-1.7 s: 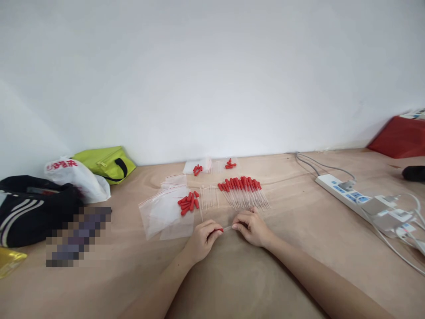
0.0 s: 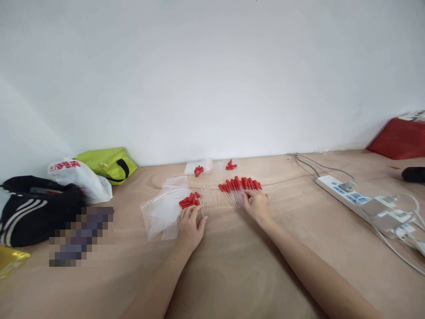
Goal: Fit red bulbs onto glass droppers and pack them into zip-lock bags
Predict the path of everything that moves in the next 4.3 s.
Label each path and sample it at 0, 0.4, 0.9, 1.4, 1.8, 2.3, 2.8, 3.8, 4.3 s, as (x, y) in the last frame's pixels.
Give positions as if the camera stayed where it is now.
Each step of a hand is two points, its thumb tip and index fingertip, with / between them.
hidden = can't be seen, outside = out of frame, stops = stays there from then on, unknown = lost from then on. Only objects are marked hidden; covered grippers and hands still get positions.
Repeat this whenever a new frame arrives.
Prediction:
red rubber bulb: hidden hidden (187, 212) (192, 209) (216, 225) (217, 220) (217, 225) (217, 232) (225, 200)
glass dropper tube: hidden hidden (203, 204) (209, 219) (232, 226) (234, 219) (230, 225) (228, 230) (235, 209)
left hand: (204, 217)/(203, 207) (206, 216)/(200, 214) (193, 211)/(189, 209) (196, 212)/(195, 211) (217, 228)/(218, 221) (217, 222)/(216, 223) (219, 225)/(223, 225) (224, 231)/(223, 234) (212, 219)/(212, 212)
right hand: (244, 195)/(242, 196) (242, 192)/(243, 194) (203, 209)/(209, 213) (214, 225)/(218, 228) (236, 230)/(238, 227) (234, 218)/(236, 222) (231, 223)/(234, 226) (228, 226)/(228, 234) (235, 211)/(234, 214)

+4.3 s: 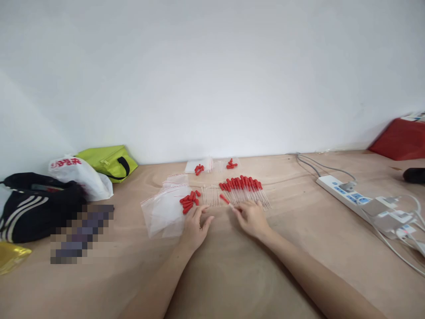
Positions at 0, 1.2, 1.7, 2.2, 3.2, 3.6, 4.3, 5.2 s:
red rubber bulb: hidden hidden hidden (188, 201) (217, 218) (218, 224) (219, 229) (213, 222)
glass dropper tube: hidden (218, 198) (230, 215) (232, 219) (231, 218) (230, 222) (229, 226) (224, 223)
left hand: (211, 218)/(212, 211) (194, 209)/(196, 200) (195, 210)/(196, 203) (193, 207)/(196, 206) (216, 219)/(222, 219) (219, 224)/(223, 226) (223, 229)/(222, 233) (214, 220)/(215, 219)
right hand: (235, 210)/(233, 213) (222, 202)/(225, 206) (230, 219)/(235, 217) (237, 219)/(239, 222) (236, 220)/(229, 219) (235, 221)/(227, 222) (234, 224)/(229, 228) (228, 223)/(228, 225)

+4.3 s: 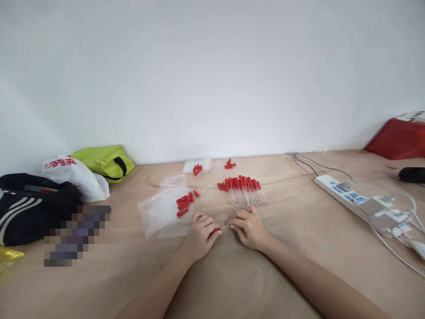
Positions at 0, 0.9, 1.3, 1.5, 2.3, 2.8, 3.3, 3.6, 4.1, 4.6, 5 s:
red rubber bulb: (217, 229) (211, 223) (221, 186) (220, 186) hidden hidden hidden hidden hidden hidden hidden
glass dropper tube: (228, 226) (222, 224) (225, 197) (223, 197) hidden hidden hidden hidden hidden hidden hidden
red rubber bulb: hidden hidden (184, 210) (184, 209) (194, 209) (215, 221) (215, 220) (218, 227) (219, 230) (217, 229) (225, 196)
glass dropper tube: hidden hidden hidden hidden (211, 197) (232, 217) (230, 220) (230, 224) (230, 229) (228, 229) (234, 208)
left hand: (221, 229)/(220, 233) (212, 220)/(213, 219) (186, 210)/(187, 207) (186, 210)/(187, 207) (192, 212)/(196, 209) (216, 221)/(218, 220) (217, 222)/(220, 221) (219, 227)/(223, 228) (223, 231)/(223, 235) (220, 230)/(221, 232) (200, 212)/(198, 205)
right hand: (232, 224)/(228, 229) (226, 224)/(226, 226) (227, 194)/(227, 197) (225, 195)/(228, 197) (218, 195)/(217, 198) (242, 220)/(232, 216) (239, 223)/(228, 220) (237, 223)/(231, 226) (235, 226)/(234, 232) (229, 228)/(228, 234) (235, 211)/(233, 215)

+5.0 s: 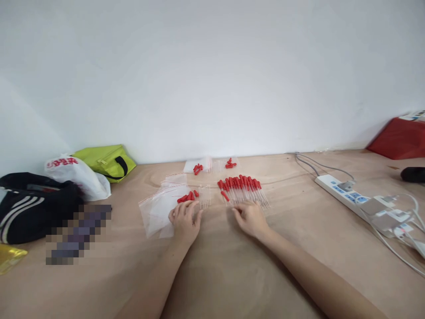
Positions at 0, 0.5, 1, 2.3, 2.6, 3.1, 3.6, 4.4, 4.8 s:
red rubber bulb: (225, 196) (231, 182) hidden hidden hidden hidden hidden hidden hidden
glass dropper tube: (234, 207) (236, 193) hidden hidden hidden hidden hidden hidden hidden
red rubber bulb: hidden hidden (188, 205) (218, 220) (218, 222) (220, 229) (219, 232) (227, 184) (222, 186)
glass dropper tube: hidden hidden (210, 197) (231, 219) (230, 221) (231, 226) (229, 231) (232, 196) (227, 196)
left hand: (200, 211)/(199, 204) (193, 210)/(191, 203) (192, 211)/(195, 208) (216, 221)/(222, 221) (218, 222)/(223, 224) (223, 230)/(225, 233) (224, 233)/(225, 236) (193, 209)/(193, 201) (196, 205)/(194, 196)
right hand: (235, 210)/(233, 215) (236, 189)/(238, 191) (212, 195)/(214, 197) (237, 221)/(230, 219) (236, 223)/(229, 222) (236, 224)/(232, 227) (233, 229)/(232, 235) (231, 195)/(230, 193) (226, 193)/(227, 195)

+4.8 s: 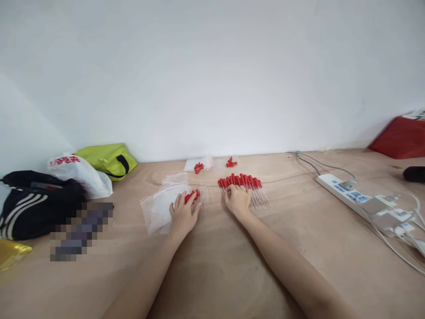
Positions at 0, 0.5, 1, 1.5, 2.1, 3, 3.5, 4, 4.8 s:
red rubber bulb: hidden hidden (201, 198) (201, 197) (217, 218) (218, 219) (220, 224) (218, 226) (215, 219)
glass dropper tube: hidden (213, 194) (219, 202) (227, 204) (235, 212) (232, 219) (231, 221) (231, 224) (228, 223)
left hand: (197, 203)/(195, 194) (207, 198)/(208, 192) (203, 197)/(204, 193) (204, 192)/(204, 195) (217, 220)/(220, 217) (219, 221)/(222, 221) (222, 223)/(223, 228) (224, 226)/(223, 230) (216, 218)/(217, 214)
right hand: (227, 192)/(228, 193) (216, 199)/(217, 202) (220, 206)/(226, 207) (231, 208)/(234, 210) (243, 214)/(236, 207) (237, 220)/(231, 220) (240, 219)/(230, 219) (236, 224)/(233, 227) (230, 222)/(229, 223)

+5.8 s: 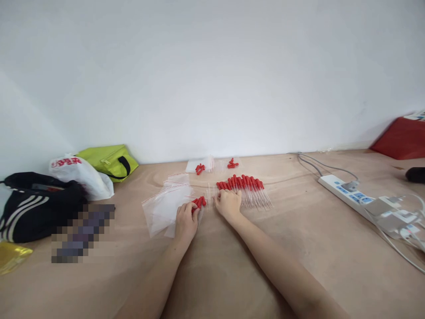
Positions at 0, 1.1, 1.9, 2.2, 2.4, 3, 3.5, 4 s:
red rubber bulb: (195, 207) (219, 219) (220, 219) (224, 228) (223, 228) (223, 231) (226, 190) (227, 184)
glass dropper tube: (214, 197) (234, 216) (234, 220) (234, 225) (234, 224) (232, 229) (235, 201) (232, 195)
left hand: (196, 209)/(198, 209) (221, 220)/(223, 219) (221, 222)/(225, 219) (225, 228)/(227, 229) (225, 229)/(227, 232) (226, 230)/(227, 234) (200, 208)/(201, 202) (198, 210)/(199, 203)
right hand: (217, 196)/(220, 198) (244, 220)/(237, 219) (241, 222)/(234, 221) (242, 221)/(234, 223) (242, 222)/(236, 225) (236, 226)/(234, 232) (236, 204)/(235, 209) (230, 192)/(231, 192)

